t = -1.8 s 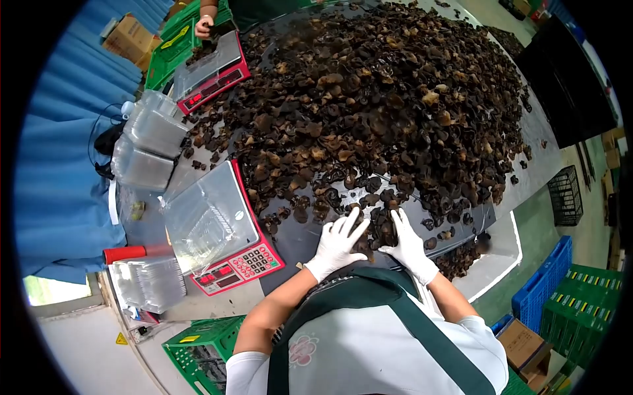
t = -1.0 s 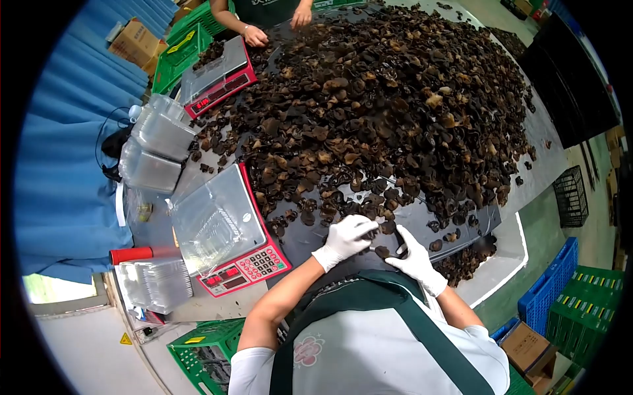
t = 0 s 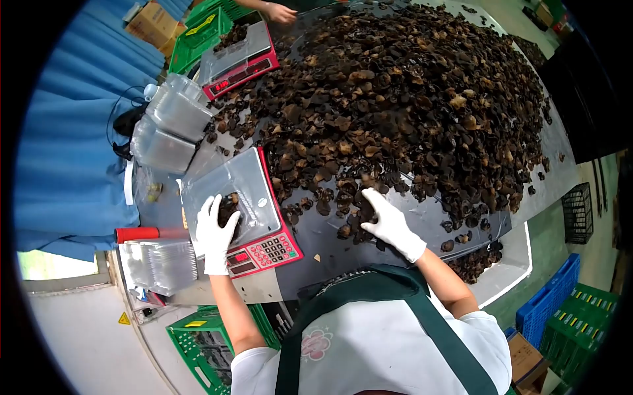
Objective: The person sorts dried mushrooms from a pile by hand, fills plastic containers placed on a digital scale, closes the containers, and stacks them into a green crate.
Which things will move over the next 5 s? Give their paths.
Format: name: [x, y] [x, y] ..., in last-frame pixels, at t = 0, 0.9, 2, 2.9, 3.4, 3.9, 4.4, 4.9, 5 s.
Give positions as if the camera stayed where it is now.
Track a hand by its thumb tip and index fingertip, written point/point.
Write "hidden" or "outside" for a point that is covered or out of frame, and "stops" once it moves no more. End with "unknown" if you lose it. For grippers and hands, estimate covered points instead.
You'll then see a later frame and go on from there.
small bunch of dried mushrooms: hidden [365, 227] [345, 211] [219, 215] hidden hidden hidden hidden hidden
few dried mushroom pieces: hidden hidden hidden [383, 207] [386, 200] [325, 206] [235, 218] stops
left hand: [235, 214]/[218, 197] [368, 252]/[361, 218] [345, 198]/[342, 196] [219, 209]/[214, 203] [174, 243]/[168, 239] [185, 259]/[183, 254] [192, 255]/[189, 250] [182, 248]/[180, 243] [181, 247]/[179, 242]
right hand: [365, 226]/[365, 191] [377, 235]/[383, 202] [393, 229]/[405, 200] [380, 214]/[381, 203] [381, 202]/[382, 191] [314, 211]/[314, 198] [229, 233]/[221, 217] [339, 186]/[342, 167] [340, 187]/[341, 179]

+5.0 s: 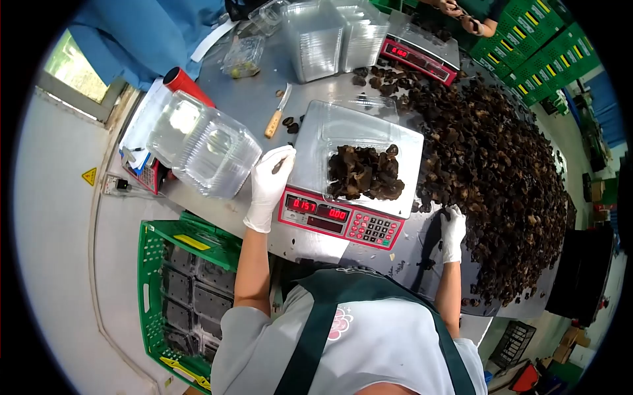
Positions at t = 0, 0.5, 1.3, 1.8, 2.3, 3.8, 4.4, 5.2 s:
left hand: [291, 159]/[292, 150] [299, 154]/[299, 148] [299, 157]/[301, 152] [303, 158]/[304, 153] [315, 161]/[316, 152] [335, 109]/[321, 100] [339, 108]/[329, 97] [347, 117]/[337, 102]
right hand: [442, 216]/[447, 210] [455, 219]/[461, 213] [467, 194]/[467, 191] [457, 194]/[464, 187] [455, 165]/[460, 151] [447, 192]/[451, 183] [430, 169]/[435, 160] [447, 170]/[444, 165]

